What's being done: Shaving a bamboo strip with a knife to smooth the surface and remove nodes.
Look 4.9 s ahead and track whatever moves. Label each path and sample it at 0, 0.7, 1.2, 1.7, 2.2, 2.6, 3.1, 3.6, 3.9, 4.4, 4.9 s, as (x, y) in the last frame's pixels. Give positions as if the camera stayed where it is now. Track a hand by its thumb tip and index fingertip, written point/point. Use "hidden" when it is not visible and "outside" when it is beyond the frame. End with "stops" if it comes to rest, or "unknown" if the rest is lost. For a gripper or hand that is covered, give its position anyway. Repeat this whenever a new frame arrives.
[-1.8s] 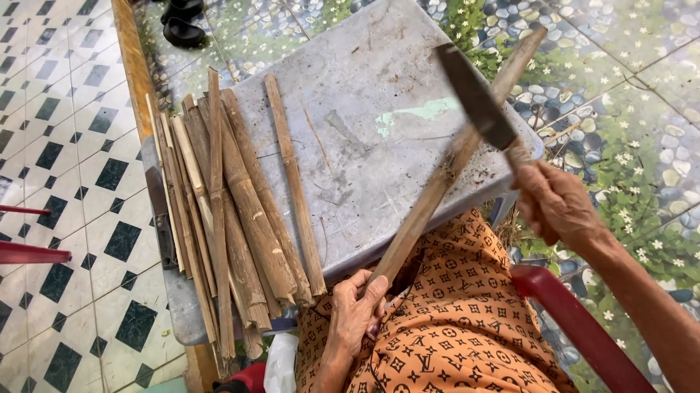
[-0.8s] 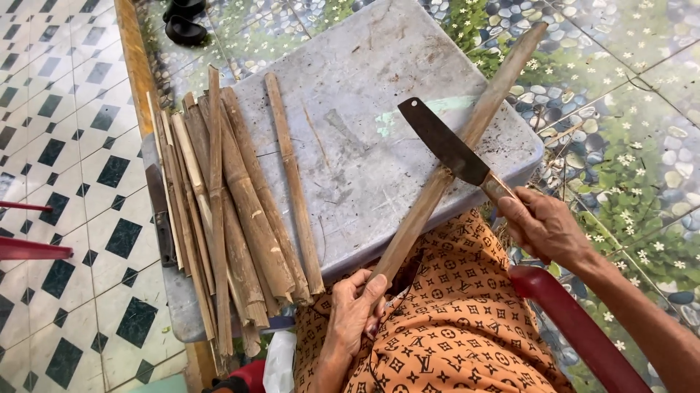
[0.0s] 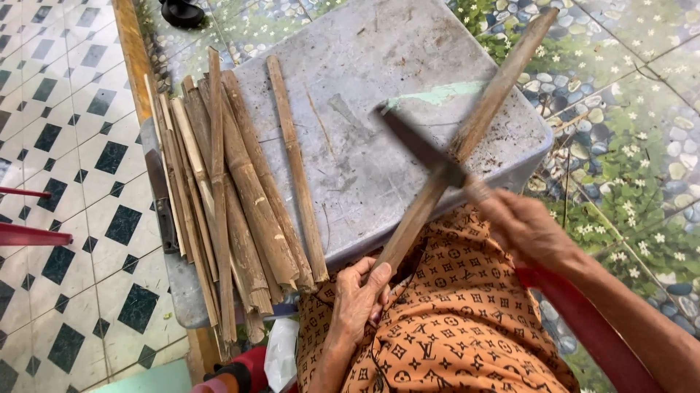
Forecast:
dark-bladed knife with wooden handle: (445, 167) (477, 148) (486, 139) (478, 145) (473, 155) (534, 110) (470, 155) (491, 132) (471, 152) stops
long bamboo strip with a node: (456, 154) (450, 164) (450, 160) (451, 156) (449, 163) (451, 163) (449, 166) (454, 158) (450, 161) stops
left hand: (389, 268)/(392, 276) (386, 269)/(390, 276) (386, 270)/(390, 274) (388, 267)/(391, 278) (386, 269)/(390, 274) (386, 268)/(390, 273) (387, 268)/(390, 273) (388, 268)/(392, 276) (387, 268)/(390, 275) (388, 268)/(391, 274) (398, 282)/(369, 255)
right hand: (486, 208)/(484, 229) (522, 188)/(518, 205) (533, 179)/(523, 194) (520, 191)/(514, 206) (512, 199)/(510, 206) (540, 167)/(529, 187) (505, 194)/(499, 198) (523, 183)/(516, 199) (504, 192)/(505, 209) (498, 192)/(497, 212) (497, 192)/(490, 207)

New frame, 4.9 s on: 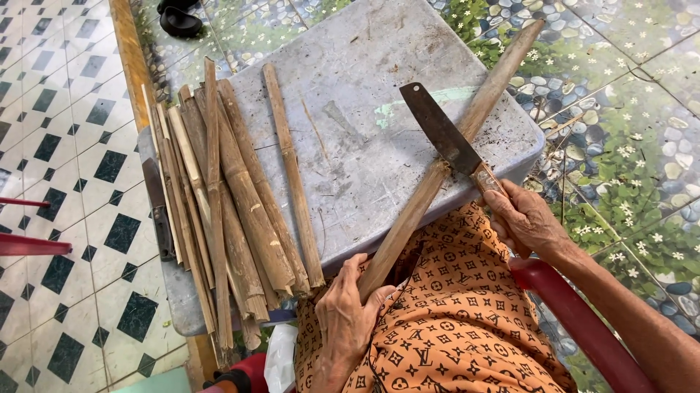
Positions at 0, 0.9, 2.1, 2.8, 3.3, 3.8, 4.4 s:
dark-bladed knife with wooden handle: (462, 155) (462, 159) (503, 119) (457, 163) (459, 161) stops
left hand: (393, 284)/(364, 257) (377, 284)/(382, 271) stops
right hand: (489, 192)/(483, 207) (483, 198)/(483, 212) (520, 172)/(508, 185) (483, 199)/(488, 216) (486, 200)/(489, 219) (492, 196)/(500, 199) (487, 196)/(486, 216)

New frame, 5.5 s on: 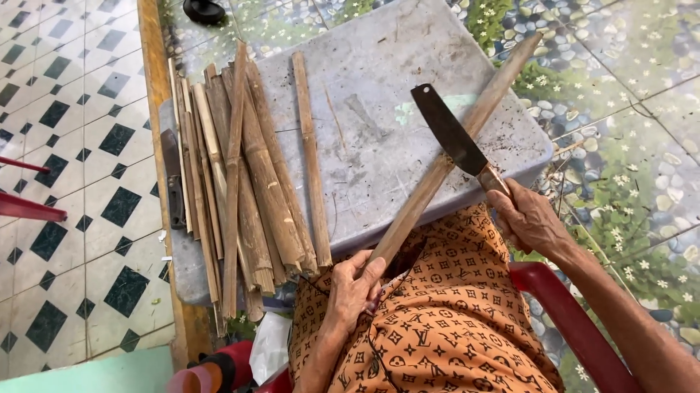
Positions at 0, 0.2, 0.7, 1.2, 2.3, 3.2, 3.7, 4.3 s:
dark-bladed knife with wooden handle: (469, 156) (466, 156) (497, 126) (469, 152) (508, 128) (444, 175) (434, 193) (470, 161)
right hand: (493, 193)/(500, 207) (499, 197)/(510, 200) (522, 170)/(512, 187) (500, 189)/(495, 209) (528, 168)/(517, 186) (483, 209)/(485, 231) (474, 224)/(476, 243) (507, 190)/(499, 212)

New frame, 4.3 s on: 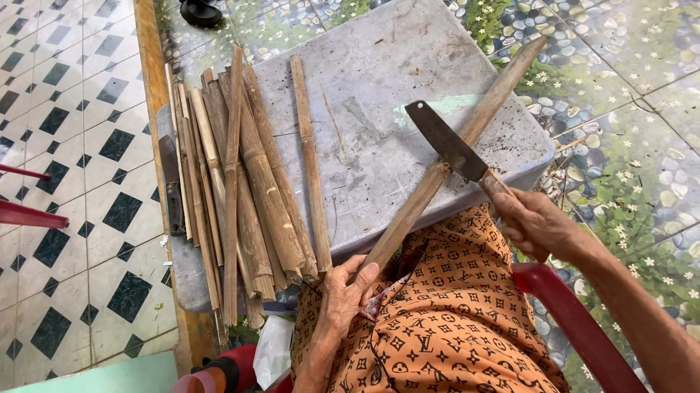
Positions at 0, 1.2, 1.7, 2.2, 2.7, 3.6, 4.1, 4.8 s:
dark-bladed knife with wooden handle: (469, 163) (474, 169) (479, 156) (458, 177) (450, 179) (477, 159) (511, 139) (476, 164)
right hand: (508, 191)/(501, 213) (511, 203)/(505, 226) (507, 199)/(502, 208) (497, 220)/(488, 190) (494, 221)/(486, 189) (518, 194)/(505, 211) (529, 185)/(516, 207) (513, 195)/(508, 216)

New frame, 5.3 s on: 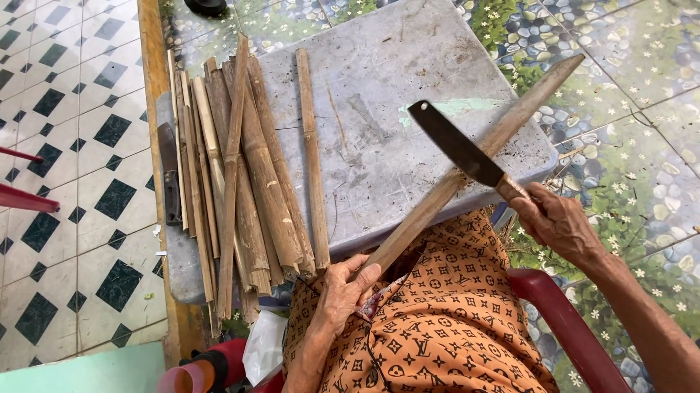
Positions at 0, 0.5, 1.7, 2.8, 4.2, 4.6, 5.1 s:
dark-bladed knife with wooden handle: (482, 169) (484, 169) (533, 132) (687, 62) (508, 138) (506, 154) (485, 170)
long bamboo strip with a node: (458, 176) (454, 176) (460, 172) (510, 200) (479, 176) (464, 172) (460, 169)
left hand: (378, 269)/(383, 258) (379, 270)/(382, 256) (380, 270)/(384, 258) (371, 287)/(377, 276) (379, 278)/(385, 268) (381, 272)/(388, 264) (384, 269)/(390, 261)
right hand: (523, 201)/(518, 204) (521, 202)/(514, 218) (546, 179)/(537, 183) (644, 149)/(636, 129) (536, 188)/(524, 189) (528, 198)/(516, 203) (515, 209)/(506, 221)

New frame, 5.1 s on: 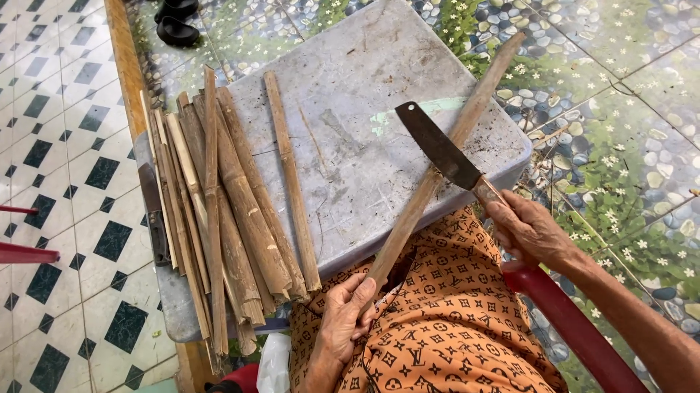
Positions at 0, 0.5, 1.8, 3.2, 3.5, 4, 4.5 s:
dark-bladed knife with wooden handle: (460, 170) (471, 157) (454, 165) (414, 100) (430, 106) stops
long bamboo strip with a node: (435, 172) (438, 169) (434, 181) (423, 134) (453, 148) (467, 147) (454, 130)
left hand: (372, 284)/(380, 273) (374, 285)/(382, 274) (371, 286)/(374, 271) (353, 302)/(358, 288) (366, 305)/(359, 289) (368, 304)/(361, 287) (387, 314)/(380, 279)
right hand: (496, 205)/(490, 218) (507, 195)/(498, 208) (498, 192)/(489, 209) (456, 144)/(451, 125) (482, 162)/(460, 142) (479, 163)/(467, 151) (459, 145)/(445, 133)

